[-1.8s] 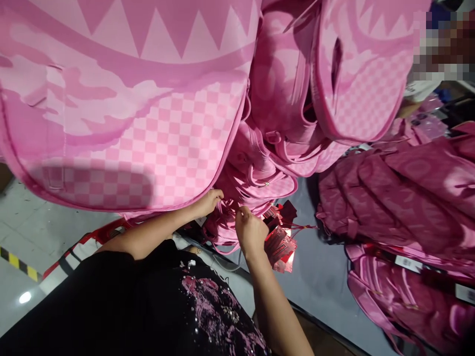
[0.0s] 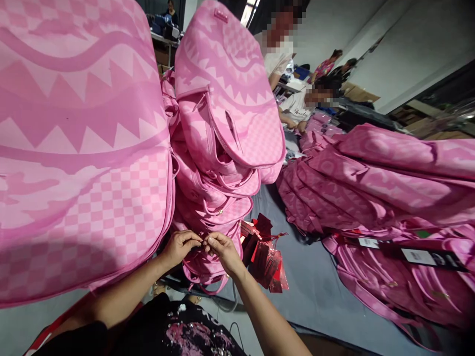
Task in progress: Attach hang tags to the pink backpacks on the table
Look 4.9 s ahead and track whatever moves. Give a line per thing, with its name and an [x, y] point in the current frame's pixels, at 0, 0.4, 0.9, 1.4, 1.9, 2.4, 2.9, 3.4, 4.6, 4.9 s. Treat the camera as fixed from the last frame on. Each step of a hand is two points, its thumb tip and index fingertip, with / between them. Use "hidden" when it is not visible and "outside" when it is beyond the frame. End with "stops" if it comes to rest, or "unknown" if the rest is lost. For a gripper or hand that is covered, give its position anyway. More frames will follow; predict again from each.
black hang tag with white label: [186, 253] [186, 253] [179, 246] [179, 235] [180, 237] [191, 254] [191, 250] hidden hidden hidden
left hand: [198, 240]/[202, 241] [197, 241]/[201, 243] [197, 244]/[199, 245] [197, 244]/[197, 248] [195, 245]/[195, 250] [197, 242]/[200, 245] [198, 238]/[201, 243] [200, 240]/[201, 244] [202, 242]/[204, 244] [203, 243]/[205, 245]

